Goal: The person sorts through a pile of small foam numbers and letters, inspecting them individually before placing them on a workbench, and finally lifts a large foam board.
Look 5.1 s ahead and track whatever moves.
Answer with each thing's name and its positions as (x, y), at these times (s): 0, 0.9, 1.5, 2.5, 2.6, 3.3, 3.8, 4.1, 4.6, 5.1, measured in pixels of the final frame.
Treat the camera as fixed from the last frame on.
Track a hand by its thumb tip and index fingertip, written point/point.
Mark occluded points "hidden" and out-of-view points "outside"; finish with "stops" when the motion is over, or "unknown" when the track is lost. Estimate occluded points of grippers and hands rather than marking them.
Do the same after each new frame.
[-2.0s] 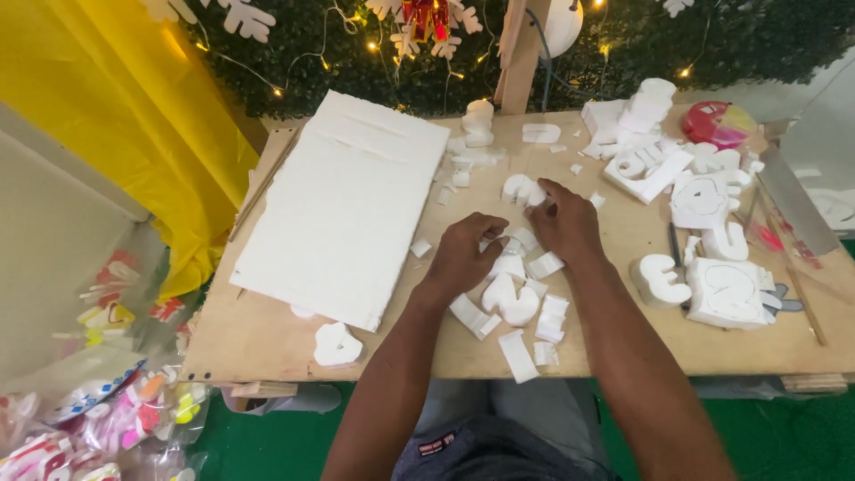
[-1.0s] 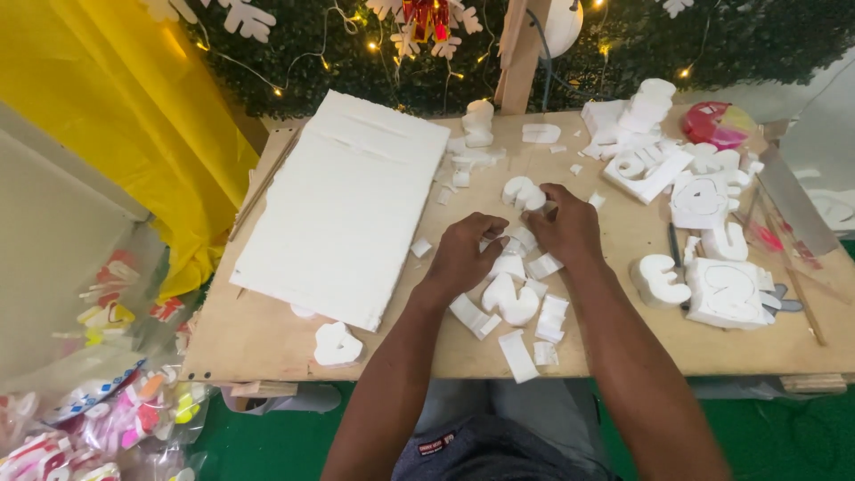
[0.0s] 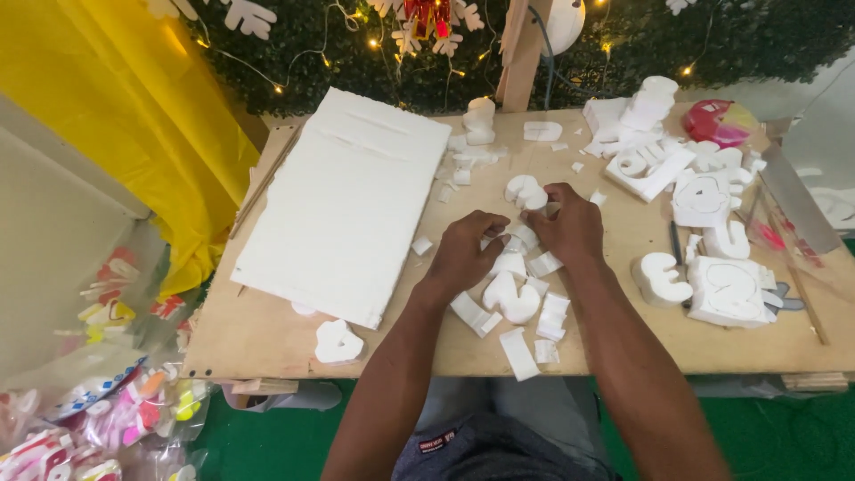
white foam number 3: (525, 192) (527, 191) (541, 181) (512, 206) stops
left hand: (500, 238)/(506, 223) (499, 240)/(506, 223) (499, 240)/(505, 224) (503, 216)/(492, 181) (506, 218)/(493, 182) stops
right hand: (531, 212)/(547, 193) (529, 211)/(548, 194) (538, 201)/(561, 185) (521, 231)/(534, 196) (521, 231)/(534, 195) (518, 231)/(527, 199) (519, 228)/(536, 198) (516, 231)/(531, 200) stops

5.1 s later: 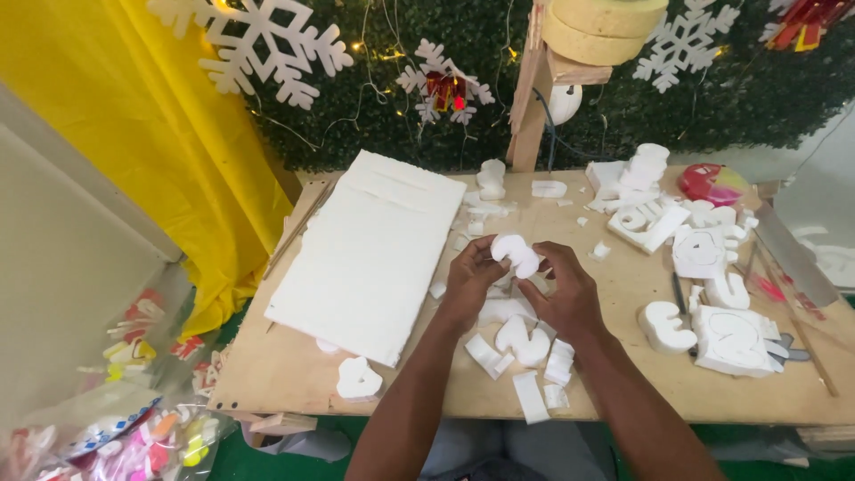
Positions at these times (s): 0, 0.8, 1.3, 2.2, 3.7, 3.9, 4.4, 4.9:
white foam number 3: (514, 254) (525, 249) (523, 253) (520, 263) (529, 256) (537, 252) (525, 255) (526, 257)
left hand: (509, 262)/(502, 238) (503, 258)/(497, 244) (508, 260)/(497, 252) (505, 260)/(504, 246) (503, 261)/(504, 249) (485, 258)/(492, 252) (503, 257)/(500, 244) (502, 260)/(502, 248)
right hand: (520, 280)/(537, 252) (525, 276)/(550, 246) (521, 280)/(542, 250) (527, 274)/(535, 256) (531, 272)/(545, 246) (543, 267)/(551, 243) (523, 281)/(545, 241) (529, 277)/(547, 242)

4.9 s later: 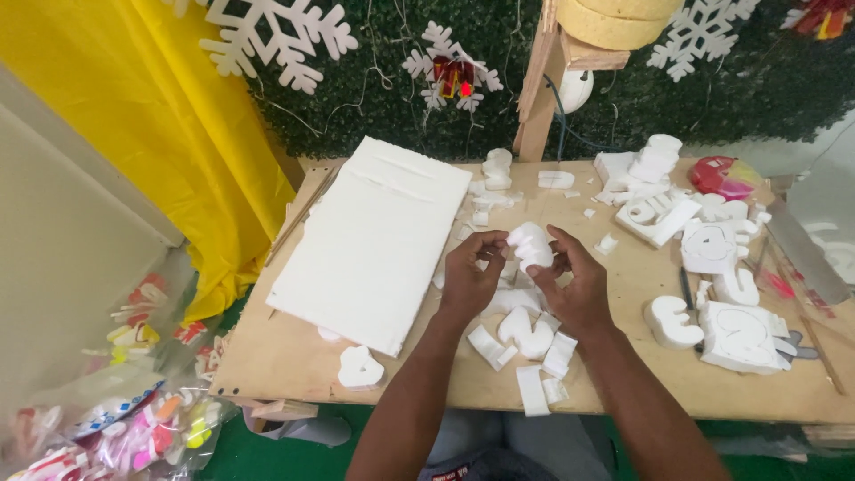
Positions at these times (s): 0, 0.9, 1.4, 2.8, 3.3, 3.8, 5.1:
white foam number 3: (530, 247) (536, 262) (534, 261) (512, 256) (512, 256) (511, 256) (518, 274)
left hand: (506, 250)/(506, 238) (509, 250)/(524, 244) (508, 255)/(522, 250) (512, 255)/(510, 222) (512, 256)/(513, 225) (510, 256)/(511, 224) (510, 272)/(526, 246)
right hand: (533, 268)/(552, 233) (572, 244)/(537, 251) (562, 249)/(538, 247) (535, 271)/(527, 251) (534, 275)/(525, 254) (536, 273)/(527, 254) (531, 266)/(522, 265)

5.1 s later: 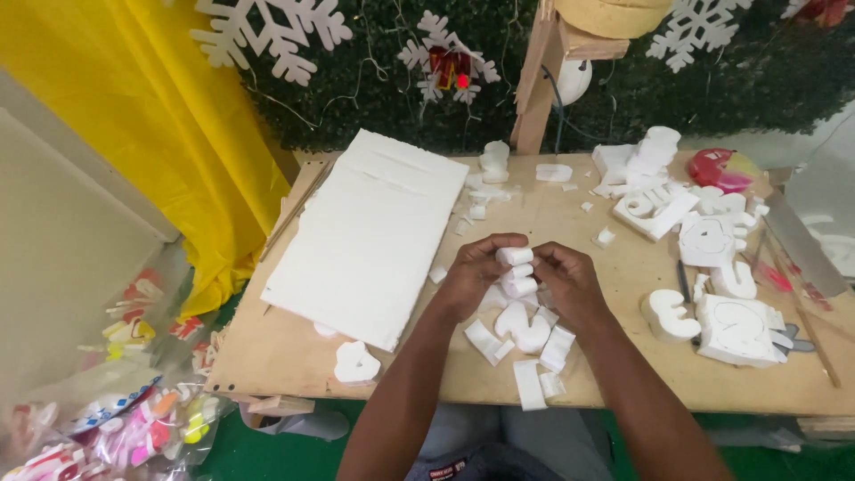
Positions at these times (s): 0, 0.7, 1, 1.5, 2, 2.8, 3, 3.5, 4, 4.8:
white foam number 3: (516, 270) (504, 241) (507, 243) (517, 252) (520, 257) (520, 258) (522, 260) (519, 260) stops
left hand: (507, 268)/(524, 242) (498, 240)/(489, 217) (502, 240)/(495, 217) (511, 252)/(506, 230) (519, 257)/(511, 233) (513, 252)/(507, 230) (519, 258)/(510, 235) (524, 259)/(513, 236) (522, 261)/(509, 238) (503, 243)/(501, 229)
right hand: (529, 262)/(519, 261) (598, 242)/(591, 240) (585, 246)/(572, 248) (538, 277)/(537, 264) (527, 297)/(539, 252) (530, 292)/(549, 250) (525, 292)/(543, 249) (521, 291)/(541, 246) (515, 294)/(538, 246) (540, 272)/(563, 237)

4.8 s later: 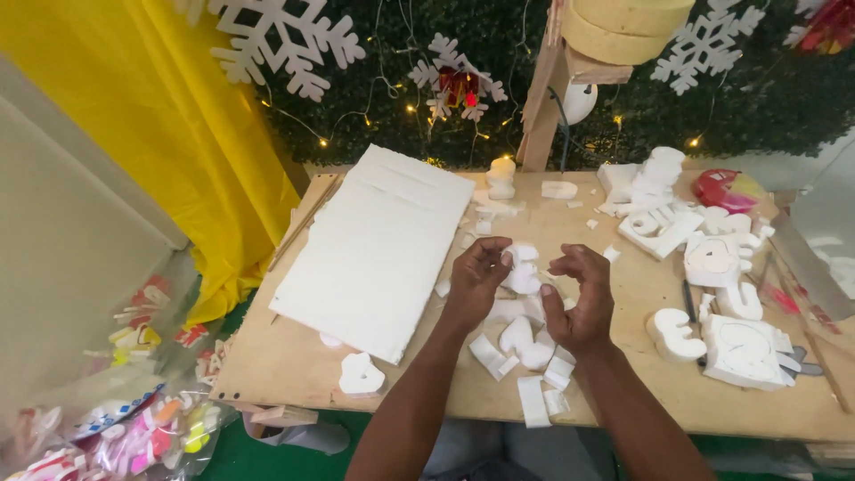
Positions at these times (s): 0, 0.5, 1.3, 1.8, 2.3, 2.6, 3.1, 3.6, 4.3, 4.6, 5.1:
white foam number 3: (522, 267) (523, 255) (540, 250) (534, 253) (533, 250) (532, 248) stops
left hand: (510, 256)/(508, 243) (514, 259)/(505, 228) (527, 263)/(519, 236) (521, 256)/(510, 229) (526, 256)/(516, 238) stops
right hand: (546, 285)/(570, 251) (547, 271)/(552, 250) (557, 267)/(561, 252) (547, 277)/(557, 253) stops

